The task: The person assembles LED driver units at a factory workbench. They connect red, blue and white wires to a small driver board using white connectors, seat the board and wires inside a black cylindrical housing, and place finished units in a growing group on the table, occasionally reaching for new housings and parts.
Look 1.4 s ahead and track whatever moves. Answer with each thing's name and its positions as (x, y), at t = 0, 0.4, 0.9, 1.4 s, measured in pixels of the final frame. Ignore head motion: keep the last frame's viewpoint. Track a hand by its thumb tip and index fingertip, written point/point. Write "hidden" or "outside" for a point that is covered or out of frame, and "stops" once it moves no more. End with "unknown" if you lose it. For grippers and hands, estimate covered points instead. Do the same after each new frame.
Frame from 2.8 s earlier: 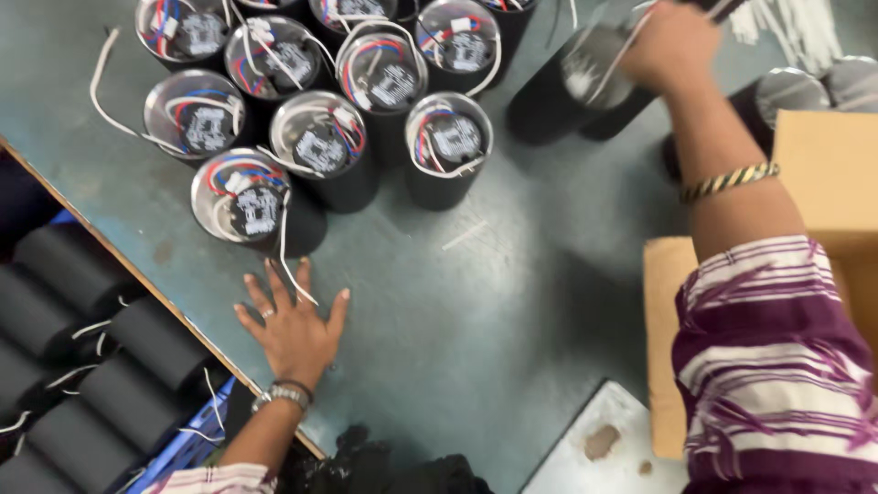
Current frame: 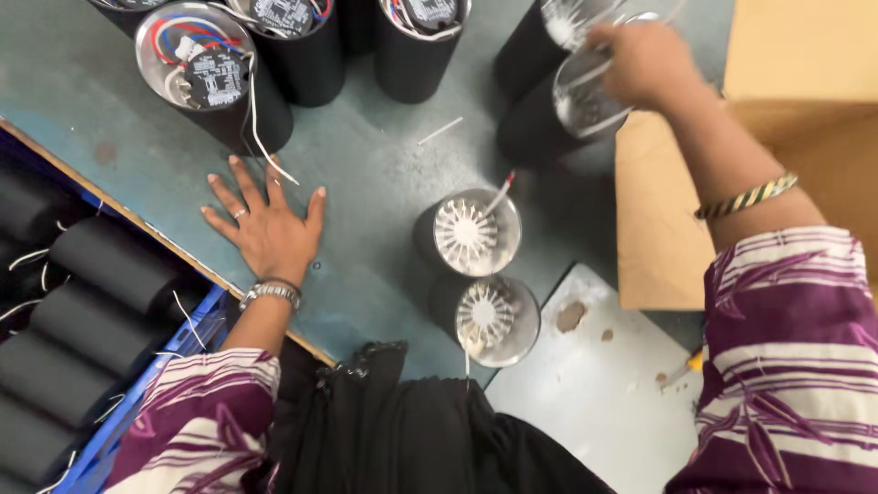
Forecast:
black cylindrical housing: (565, 107) (550, 253) (553, 268) hidden
black cylindrical housing: (549, 37) (532, 177) hidden hidden
black cylindrical housing: (639, 30) (613, 204) hidden hidden
left hand: (322, 187)/(268, 154) (323, 171)/(265, 131) (312, 193)/(270, 154) (354, 195)/(318, 195)
right hand: (597, 67)/(581, 37) (559, 228)/(554, 209) unknown

